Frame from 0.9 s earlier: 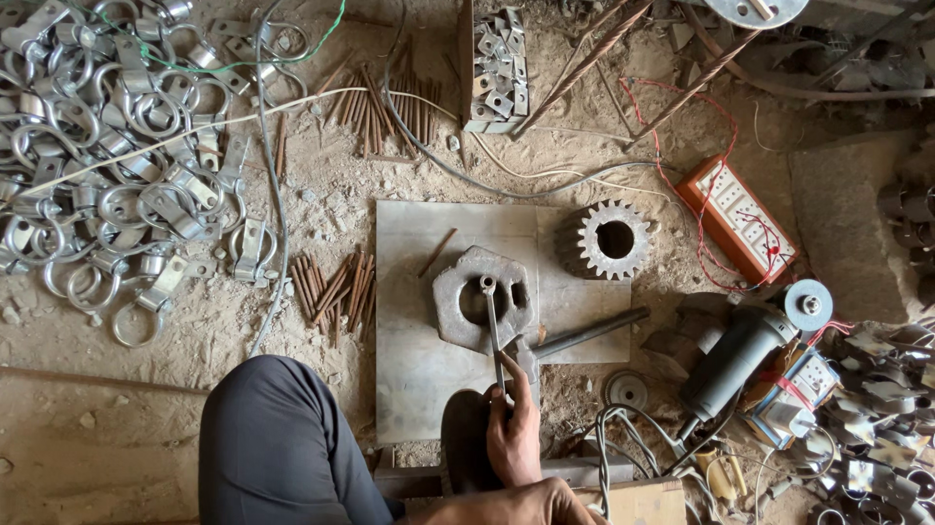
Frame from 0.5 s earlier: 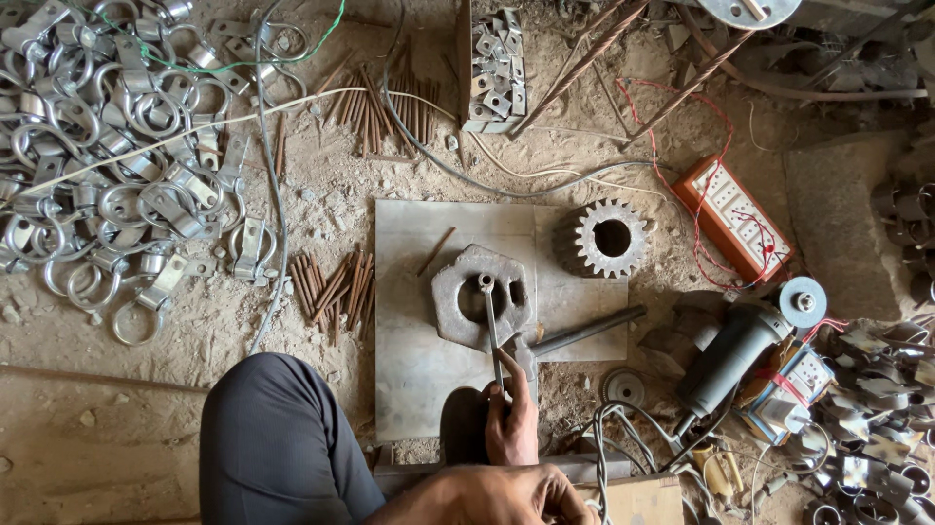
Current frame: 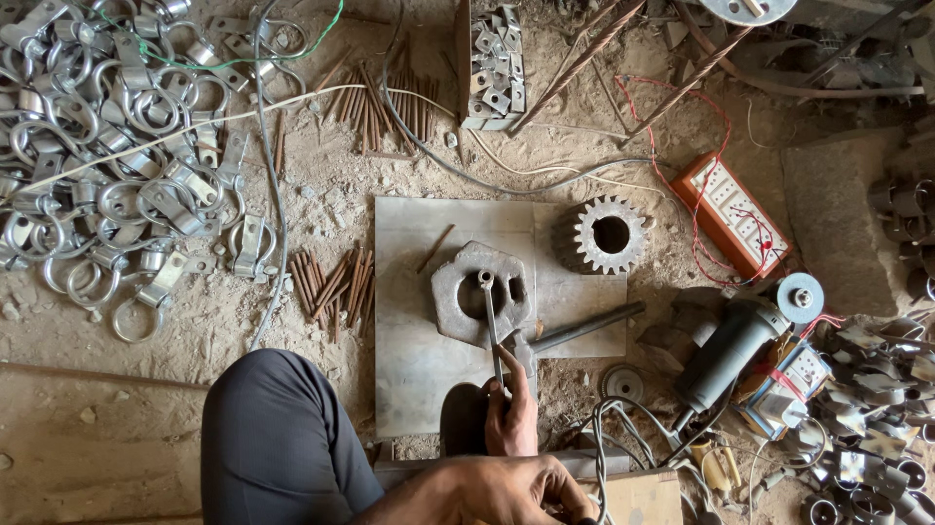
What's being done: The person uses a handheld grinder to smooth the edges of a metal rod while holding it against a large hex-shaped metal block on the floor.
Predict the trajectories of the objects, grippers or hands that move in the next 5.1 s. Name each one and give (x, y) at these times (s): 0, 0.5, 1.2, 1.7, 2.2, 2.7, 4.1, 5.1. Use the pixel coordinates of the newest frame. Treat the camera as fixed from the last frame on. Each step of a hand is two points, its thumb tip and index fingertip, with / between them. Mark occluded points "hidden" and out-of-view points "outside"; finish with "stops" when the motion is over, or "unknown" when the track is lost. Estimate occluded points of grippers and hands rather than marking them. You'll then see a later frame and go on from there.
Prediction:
T-handle metal socket wrench: (494, 332) (494, 335) (491, 334) (490, 339) (487, 309) (485, 317) (552, 380) (490, 399)
left hand: outside outside (473, 330)/(463, 335) (444, 352)/(494, 307) (369, 356)/(528, 293) (405, 371)/(536, 328) (458, 321)/(467, 320) (103, 334)/(103, 320)
right hand: (499, 384)/(501, 345) (501, 382)/(505, 350) (496, 388)/(500, 349) (494, 391)/(496, 357) (487, 399)/(504, 377) (483, 404)/(488, 400) (548, 425)/(573, 379) (523, 386)/(534, 345)

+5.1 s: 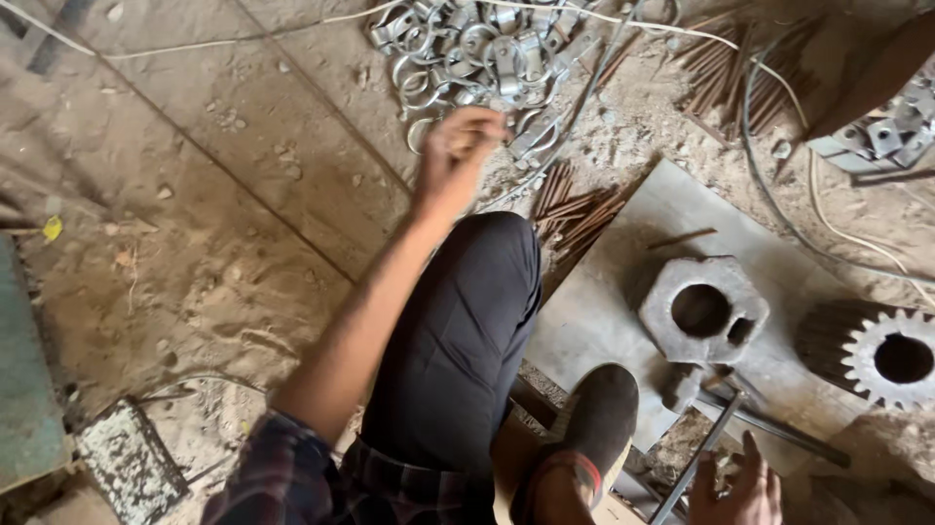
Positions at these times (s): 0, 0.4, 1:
left hand: (494, 145)/(496, 136) (406, 257)/(363, 271) (390, 276)/(375, 275)

